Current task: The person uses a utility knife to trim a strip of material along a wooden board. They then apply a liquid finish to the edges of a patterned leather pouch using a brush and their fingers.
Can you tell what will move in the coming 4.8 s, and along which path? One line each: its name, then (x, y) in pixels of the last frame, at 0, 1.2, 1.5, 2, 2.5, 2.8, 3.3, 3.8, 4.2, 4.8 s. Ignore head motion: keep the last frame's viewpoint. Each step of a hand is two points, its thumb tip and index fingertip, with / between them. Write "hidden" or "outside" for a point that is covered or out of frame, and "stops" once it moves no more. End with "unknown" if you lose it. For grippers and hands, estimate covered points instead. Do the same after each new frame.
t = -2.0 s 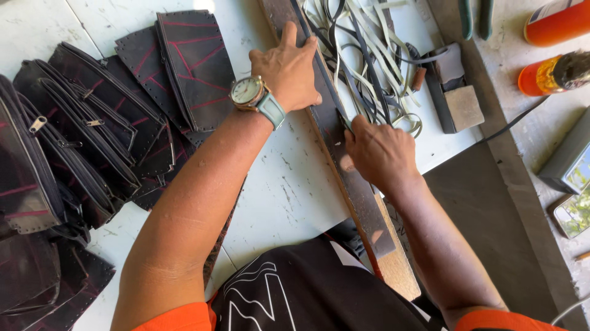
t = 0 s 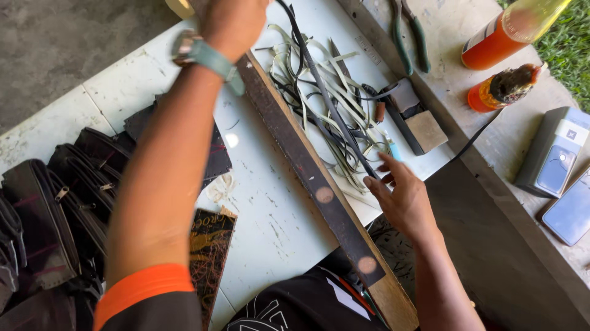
long dark metal ruler: (290, 143) (309, 128) (330, 121) (340, 112) (340, 111) (338, 110) (319, 116) (271, 122) (277, 129) (280, 127)
long thin black strip: (327, 101) (334, 118) stops
thin strip with pale backing: hidden hidden (269, 79) (275, 84) (271, 82) (271, 83) (247, 141) outside (245, 121) (259, 163)
left hand: (269, 7)/(267, 12) (265, 122)/(262, 116) (268, 93)/(269, 79) (249, 55)/(250, 57) (237, 48)/(244, 48) (242, 46)/(246, 48) (240, 96)/(238, 98) (162, 285)/(142, 288) (232, 126)/(227, 127) (240, 168)/(229, 154)
right hand: (369, 180)/(379, 158) (376, 229)/(364, 196) (403, 220)/(391, 188) (408, 218)/(393, 184) (402, 214)/(389, 182) (400, 215)/(387, 181) (388, 216)/(375, 184) (345, 220)/(333, 186) (347, 215)/(339, 180) (343, 226)/(347, 187)

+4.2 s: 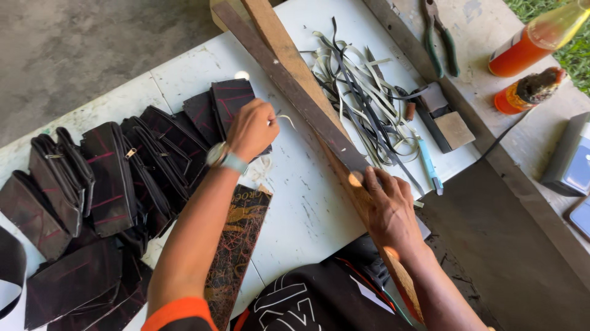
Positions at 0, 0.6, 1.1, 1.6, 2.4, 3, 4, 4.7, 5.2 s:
long dark metal ruler: (315, 118) (316, 114) (314, 127) (297, 137) (299, 136) stops
long wooden board: (312, 92) (312, 92) (312, 92) (312, 92) (313, 119) (325, 112) outside outside outside
thin strip with pale backing: (284, 118) (296, 151) hidden hidden hidden hidden hidden hidden hidden
left hand: (273, 122)/(269, 122) (279, 154)/(271, 141) (405, 237)/(409, 234) (348, 226)/(347, 204) (351, 215)/(345, 190) (350, 168)/(339, 159) outside outside (340, 60)/(347, 58)
right hand: (373, 203)/(367, 169) (370, 210)/(374, 172) (430, 252)/(427, 238) (479, 272)/(499, 240) (397, 291)/(419, 242) (417, 299)/(439, 256) (551, 67)/outside outside unknown

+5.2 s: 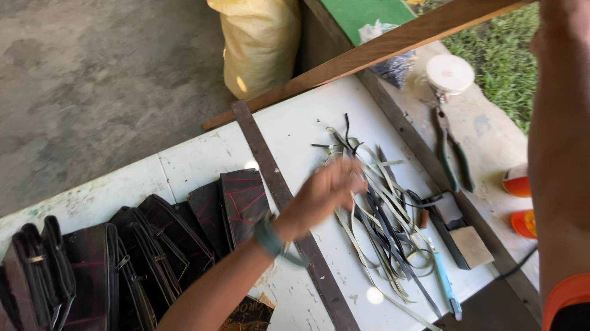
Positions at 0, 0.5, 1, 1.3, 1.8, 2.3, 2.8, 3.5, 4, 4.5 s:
long dark metal ruler: (295, 225) (295, 225) (308, 233) (374, 208) (588, 154) outside (505, 41) (418, 21) (406, 27) (452, 89)
long wooden board: (376, 57) (413, 68) stops
black and orange crocodile-print block: (247, 317) outside outside (273, 308) (289, 305) (286, 292) (288, 296) (288, 304) (287, 311) (288, 245)
left hand: (358, 183)/(361, 169) outside outside outside/(274, 327) outside/(291, 317) (281, 330)/(289, 308) (280, 328)/(287, 303) unknown

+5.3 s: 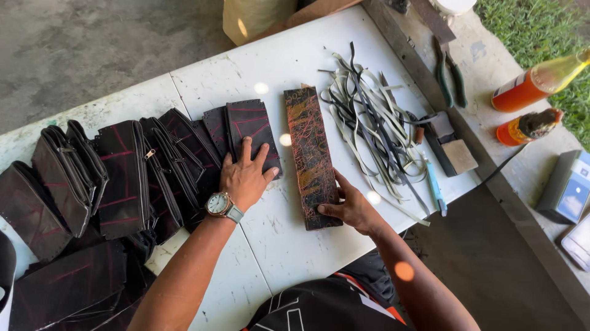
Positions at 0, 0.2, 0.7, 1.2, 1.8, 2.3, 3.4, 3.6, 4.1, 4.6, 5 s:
black and orange crocodile-print block: (313, 157) (312, 162) (318, 166) (319, 174) (323, 161) (312, 161) (332, 162) (319, 167) (334, 173) (325, 170) (325, 167)
black pouch with red line pattern: (254, 140) (256, 145) (258, 148) (258, 148) (258, 148) (258, 148) (266, 148) (260, 142) (268, 138) stops
tall corked glass bottle of orange liquid: (537, 84) (537, 84) (537, 84) (537, 84) (537, 84) (537, 84) (537, 84) (537, 84) (537, 84) (547, 72) (375, 44)
left hand: (277, 167)/(266, 141) (279, 173)/(267, 150) (314, 157)/(306, 160) (305, 159)/(310, 151) (288, 135)/(322, 118) (300, 126)/(291, 152) (295, 154)/(284, 133) (313, 157)/(296, 131) (332, 166)/(321, 139) (323, 163)/(312, 136) (324, 161)/(312, 132)
right hand: (320, 210)/(331, 167) (317, 211)/(339, 170) (372, 210)/(324, 201) (356, 225)/(343, 207) (341, 247)/(342, 209) (336, 239)/(338, 199) (359, 206)/(355, 193) (349, 207)/(348, 193) (540, 125)/(549, 117) (568, 40)/(579, 30) (390, 21)/(394, 2)

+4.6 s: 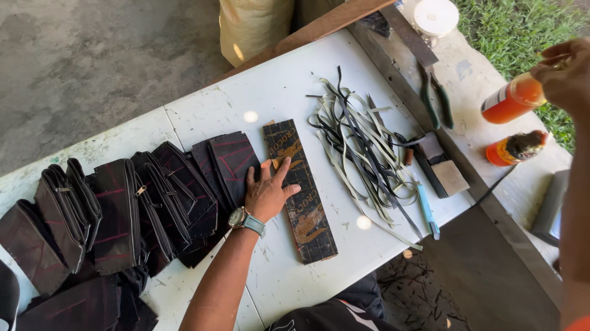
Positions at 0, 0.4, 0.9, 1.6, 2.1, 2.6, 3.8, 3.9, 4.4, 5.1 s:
tall corked glass bottle of orange liquid: (522, 94) (343, 67) (295, 83) (338, 59) (292, 85) (289, 96) (281, 97) (280, 98) (290, 96) (290, 96)
left hand: (297, 185)/(288, 158) (299, 183)/(288, 154) (317, 166)/(286, 132) (324, 214)/(355, 201) (307, 212)/(302, 175) (309, 196)/(295, 160) (318, 217)/(300, 183) (317, 215)/(300, 182) (329, 275)/(345, 242) outside
right hand: (536, 65)/(547, 55) (353, 51)/(355, 33) (290, 69)/(291, 53) (341, 36)/(348, 21) (287, 69)/(291, 54) (278, 80)/(288, 55) (273, 77)/(277, 62) (272, 79)/(275, 61) (307, 103)/(324, 78) (375, 271)/(386, 270)

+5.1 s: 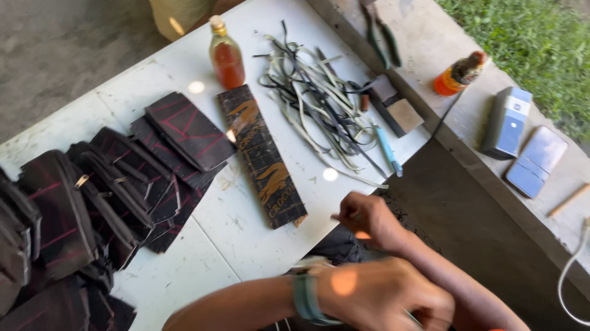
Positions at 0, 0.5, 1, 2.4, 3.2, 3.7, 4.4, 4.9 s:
small jar of orange glue: (450, 82) (450, 82) (450, 82) (442, 86) (276, 296) (217, 240) (204, 239) (204, 239)
glue-crusted brush with jar cap: (468, 67) (468, 67) (468, 67) (477, 73) (387, 303) (302, 186) (296, 188) (290, 193)
left hand: outside/(422, 330) (320, 314)/(330, 313) (298, 278)/(307, 264) (295, 249)/(279, 204) (288, 326)/(290, 291) (245, 247)/(211, 226) (328, 241)/(312, 214) (319, 208)/(313, 189)
right hand: (337, 217)/(346, 214) (369, 213)/(359, 204) (488, 168)/(473, 171) (446, 87)/(467, 73) (369, 318)/(354, 263) (297, 206)/(300, 163) (300, 207)/(294, 164) (313, 212)/(305, 171)

